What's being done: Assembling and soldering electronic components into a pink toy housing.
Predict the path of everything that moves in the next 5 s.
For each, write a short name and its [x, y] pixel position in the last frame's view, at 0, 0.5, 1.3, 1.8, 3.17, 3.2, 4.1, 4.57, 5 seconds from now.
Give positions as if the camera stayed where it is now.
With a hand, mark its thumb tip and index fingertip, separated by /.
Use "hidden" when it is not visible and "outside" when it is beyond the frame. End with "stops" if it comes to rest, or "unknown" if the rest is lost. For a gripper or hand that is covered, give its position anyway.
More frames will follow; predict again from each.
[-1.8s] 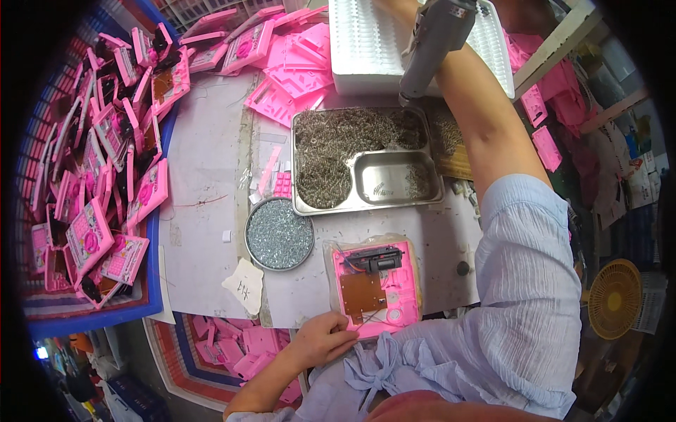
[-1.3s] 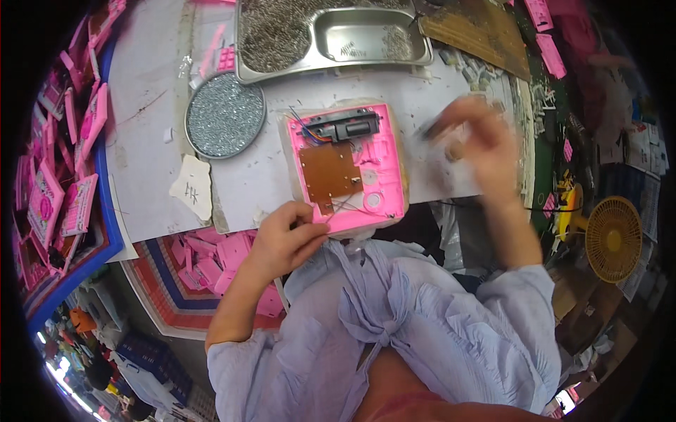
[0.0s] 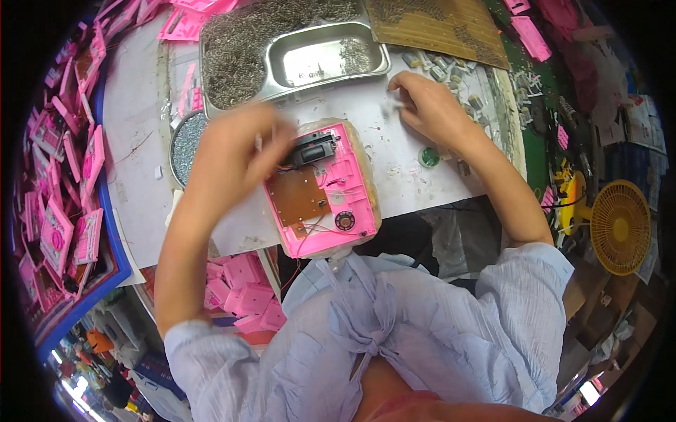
white plastic latch: [394, 103] [440, 135] [360, 178] [346, 194] [425, 164] [427, 165] [406, 179] [350, 200] [347, 197]
small metal coil spring: hidden hidden hidden [330, 195] [398, 152] [402, 151] [379, 173] [329, 199] [331, 197]
left hand: [288, 139]/[286, 131] [308, 37]/[299, 26] [335, 197]/[329, 191] [321, 197]/[328, 176] [349, 191]/[351, 180] [351, 194]/[353, 185] [337, 179]/[331, 175] [314, 179]/[313, 176] [317, 179]/[315, 176]
right hand: [403, 103]/[397, 92] [421, 144]/[427, 126] [342, 192]/[340, 174] [347, 198]/[341, 185] [432, 179]/[409, 148] [438, 177]/[413, 147] [409, 191]/[407, 167] [373, 200]/[357, 187] [367, 201]/[355, 186]

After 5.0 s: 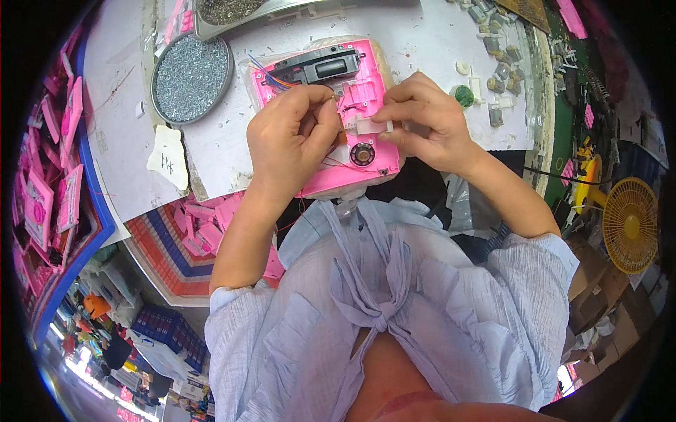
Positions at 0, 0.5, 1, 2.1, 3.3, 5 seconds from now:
small silver motor with yellow end: hidden hidden [469, 51] [528, 80] [527, 105] [389, 152]
left hand: [332, 103]/[329, 100] [324, 107]/[322, 103] [348, 100]/[351, 89] outside outside [368, 165]/[366, 152]
right hand: [389, 136]/[378, 115] [383, 150]/[371, 131] [471, 60]/[479, 44] [517, 95]/[527, 64] [515, 120]/[527, 89] [400, 158]/[386, 112]

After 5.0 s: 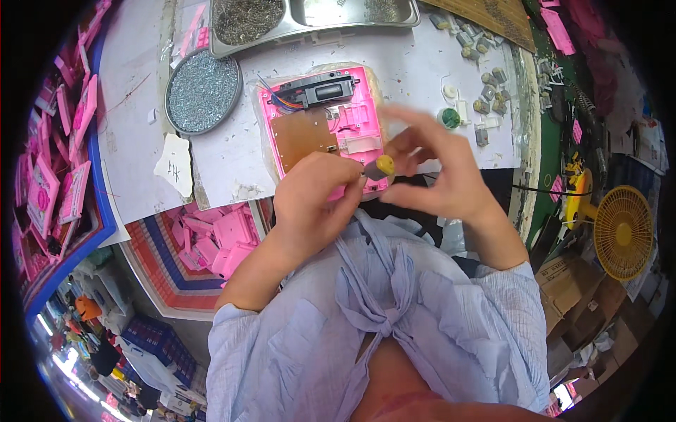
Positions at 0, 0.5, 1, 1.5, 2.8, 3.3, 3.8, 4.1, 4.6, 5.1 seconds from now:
small silver motor with yellow end: [378, 168] [366, 181] [366, 167] [432, 145] [438, 158] [469, 155] [476, 148] [479, 143] [483, 136] [479, 127]
gray electric screwdriver: hidden hidden hidden hidden hidden outside [346, 7] outside outside hidden
left hand: [359, 181]/[357, 167] [349, 185]/[345, 173] [328, 167]/[324, 159] [359, 108]/[354, 101] outside [367, 95]/[365, 72] [368, 96]/[367, 79] [364, 92]/[359, 71] [331, 5]/[348, 8] outside
right hand: [388, 174]/[376, 132] [378, 194]/[373, 177] [379, 179]/[379, 166] [435, 151]/[424, 127] [430, 176]/[428, 138] [463, 169]/[467, 134] [467, 166]/[472, 130] [470, 162]/[477, 127] [475, 153]/[480, 118] [473, 144]/[473, 113]

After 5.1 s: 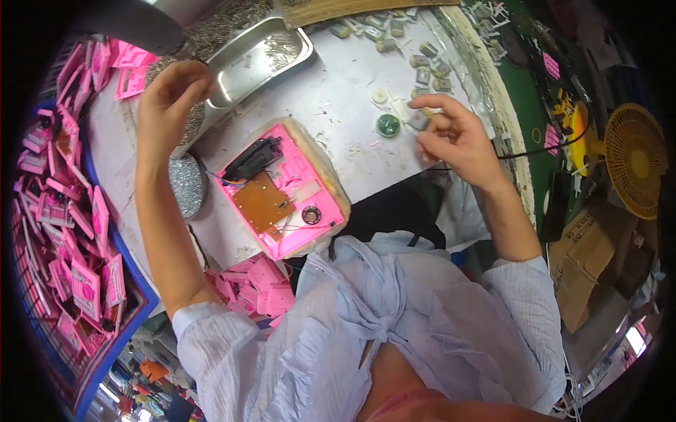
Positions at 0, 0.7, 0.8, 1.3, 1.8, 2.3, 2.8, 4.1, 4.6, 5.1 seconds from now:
small silver motor with yellow end: [419, 120] [391, 119] [390, 119] [321, 216] [317, 229] [321, 224] [300, 230] [298, 162] [272, 179] hidden
thin blue and orange wires: [227, 181] [227, 181] [227, 181] [227, 181] [227, 181] [227, 181] [227, 181] [263, 194] [256, 198] [238, 196]
left hand: [203, 80]/[204, 69] [257, 244]/[257, 236] [280, 252]/[277, 239] [317, 236]/[300, 228] [328, 253]/[298, 233] [323, 243]/[304, 223] [301, 235]/[280, 232] [270, 210]/[263, 211] [263, 213]/[256, 210] [256, 232]/[240, 229]
right hand: [419, 141]/[409, 108] [406, 123]/[383, 107] [404, 124]/[384, 108] [327, 228]/[301, 203] [324, 238]/[297, 219] [329, 242]/[303, 211] [322, 233]/[291, 230] [309, 165]/[299, 152] [283, 179]/[270, 170] [284, 179]/[272, 177]

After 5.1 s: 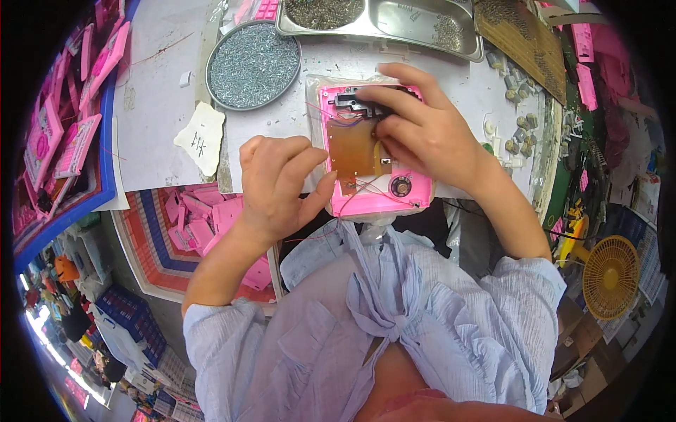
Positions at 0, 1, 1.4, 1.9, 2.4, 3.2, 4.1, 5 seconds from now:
thin blue and orange wires: [340, 120] [343, 130] [379, 126] [392, 120] [386, 123] [385, 115] [413, 138] [410, 136]
left hand: [328, 170]/[323, 156] [342, 138]/[337, 135] [312, 128]/[306, 118] [361, 133]/[360, 108] [366, 133]/[362, 122] [359, 123]/[357, 119] [397, 139]/[398, 135] [399, 144]/[400, 139]
right hand: [391, 137]/[389, 127] [356, 137]/[356, 125] [399, 141]/[402, 132] [409, 139]/[416, 129] [399, 145]/[404, 135] [406, 109]/[412, 109] [432, 147]/[434, 131] [594, 230]/[594, 215]

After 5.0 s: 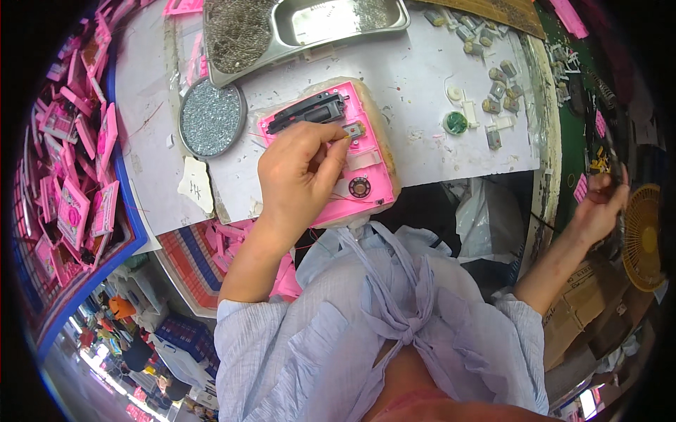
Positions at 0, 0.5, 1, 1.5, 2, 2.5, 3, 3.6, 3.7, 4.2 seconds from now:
black soldering iron: [619, 190] [460, 170] [455, 167] [454, 171] [455, 177] [454, 175] [452, 164] [450, 165] [450, 165] [437, 180]
left hand: [344, 147]/[340, 143] [348, 146]/[344, 139] [351, 144]/[347, 137] [350, 143]/[347, 136] [350, 143]/[347, 136] [349, 142]/[346, 135] [350, 139]/[345, 134] [352, 134]/[345, 131] stops
right hand: [620, 184]/[617, 165] [437, 173]/[449, 151] [429, 168]/[441, 145] [429, 174]/[441, 154] [430, 177]/[441, 158] [429, 176]/[441, 156] [430, 164]/[440, 145] [426, 166]/[436, 147] [426, 166]/[436, 147] [420, 172]/[429, 159]

